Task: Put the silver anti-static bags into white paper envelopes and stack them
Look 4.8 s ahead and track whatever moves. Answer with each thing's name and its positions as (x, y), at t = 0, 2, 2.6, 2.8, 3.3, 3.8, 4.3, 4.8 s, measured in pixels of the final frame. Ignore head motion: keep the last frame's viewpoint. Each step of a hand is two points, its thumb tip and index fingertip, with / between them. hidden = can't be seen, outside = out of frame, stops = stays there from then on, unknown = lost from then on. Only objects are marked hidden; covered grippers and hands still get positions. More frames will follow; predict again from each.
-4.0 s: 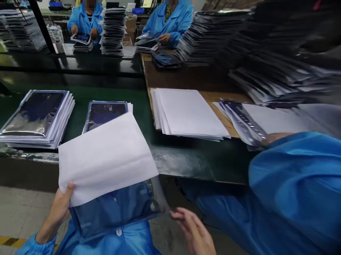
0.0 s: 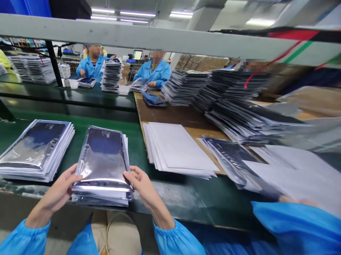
silver anti-static bag: (103, 156) hidden (141, 200) (140, 199) (134, 204) (139, 209) (145, 211) (134, 234)
white paper envelope: hidden (118, 153) (115, 155) (114, 156) (105, 161) (109, 166) (114, 172) (105, 191)
left hand: (85, 174)/(89, 164) (88, 191)/(109, 176) (92, 195)/(93, 197) (92, 196)/(93, 198) (79, 213)/(79, 214) (74, 214)/(77, 216) (90, 227)/(94, 231) (77, 217)/(75, 208)

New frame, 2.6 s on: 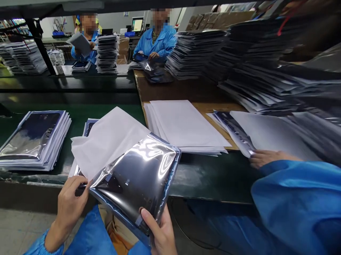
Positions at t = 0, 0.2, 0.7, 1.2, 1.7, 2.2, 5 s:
silver anti-static bag: (137, 183) (137, 182) (130, 187) (136, 191) (143, 192) (133, 213) hidden
white paper envelope: (109, 140) (109, 142) (98, 147) (102, 153) (107, 158) (103, 177) hidden
left hand: (89, 182)/(90, 184) (88, 183)/(89, 184) (73, 199)/(74, 200) (71, 200)/(73, 202) (88, 211)/(92, 214) (76, 203)/(76, 194) (109, 205)/(119, 181)
right hand: (144, 208)/(149, 189) (143, 204)/(149, 186) (137, 209)/(144, 191) (135, 217)/(149, 197) (135, 217)/(150, 200) unknown

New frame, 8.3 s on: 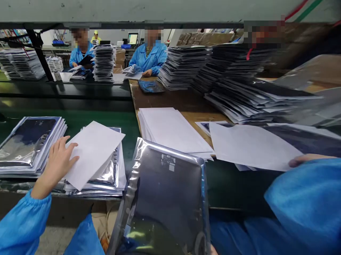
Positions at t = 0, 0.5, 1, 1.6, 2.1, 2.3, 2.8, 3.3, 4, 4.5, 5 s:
silver anti-static bag: hidden hidden (130, 196) (120, 191) (116, 186) (113, 186) (115, 187) (115, 188) (110, 201) outside outside
white paper envelope: (92, 152) (90, 151) (90, 153) (85, 159) (86, 162) (84, 163) (86, 162) (88, 160) (80, 180) (98, 201) (111, 223)
left hand: (79, 156)/(78, 149) (88, 169)/(90, 164) (82, 187)/(94, 177) (73, 202)/(73, 205) (76, 210)/(79, 209) (73, 212)/(75, 213) (74, 210)/(76, 213) (76, 206)/(77, 210) (64, 205)/(70, 199) (73, 219)/(77, 213) (79, 225)/(82, 223)

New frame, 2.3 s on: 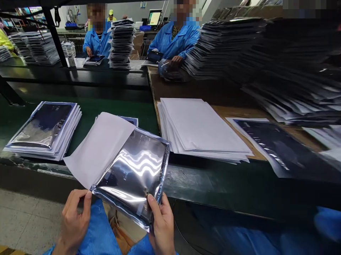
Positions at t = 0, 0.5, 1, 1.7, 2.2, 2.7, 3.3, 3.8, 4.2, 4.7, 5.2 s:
silver anti-static bag: (134, 174) (138, 175) (140, 174) (131, 187) (113, 240) (116, 253) outside outside outside outside outside
white paper envelope: (100, 149) (101, 148) (103, 146) (95, 165) (111, 186) (122, 208) (119, 244) (122, 239) (123, 231) (132, 231) (135, 231)
left hand: (89, 194)/(91, 195) (90, 192)/(92, 195) (91, 188)/(92, 192) (80, 187)/(84, 181) (87, 200)/(90, 195) (92, 205)/(94, 204) (87, 239)/(93, 244) outside/(91, 245) (99, 191)/(100, 196) (103, 194)/(104, 196) (108, 207)/(107, 205)
right hand: (149, 194)/(149, 191) (146, 197)/(147, 195) (147, 199)/(149, 197) (132, 217)/(136, 205) (175, 206)/(161, 201) (160, 226)/(154, 219) outside outside outside outside outside

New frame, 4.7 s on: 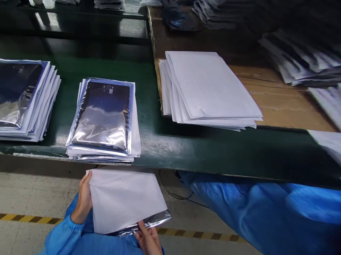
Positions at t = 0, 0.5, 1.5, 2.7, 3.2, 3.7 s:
silver anti-static bag: (147, 223) (147, 222) (103, 214) hidden hidden hidden
white paper envelope: (125, 200) (128, 199) (116, 191) (210, 60) (217, 72) (221, 69)
left hand: (94, 172)/(96, 173) (101, 184)/(100, 181) (92, 210)/(90, 201) unknown
right hand: (140, 218)/(143, 219) (144, 226)/(143, 224) (143, 210)/(143, 222) (263, 141)/(246, 122) (215, 93)/(222, 86) (244, 93)/(223, 95)

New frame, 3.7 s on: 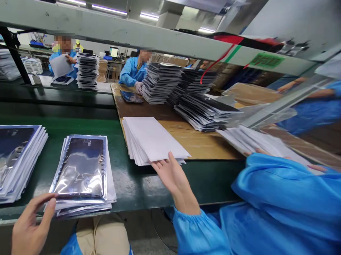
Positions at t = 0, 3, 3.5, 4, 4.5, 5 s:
silver anti-static bag: (82, 168) hidden hidden (113, 199) (112, 201) outside
white paper envelope: hidden (88, 160) (83, 165) (83, 165) (78, 175) (73, 197)
left hand: (55, 197)/(52, 190) (81, 182)/(86, 175) (61, 207)/(56, 214) (61, 214)/(64, 216) (66, 236)/(69, 240) (39, 239)/(43, 230)

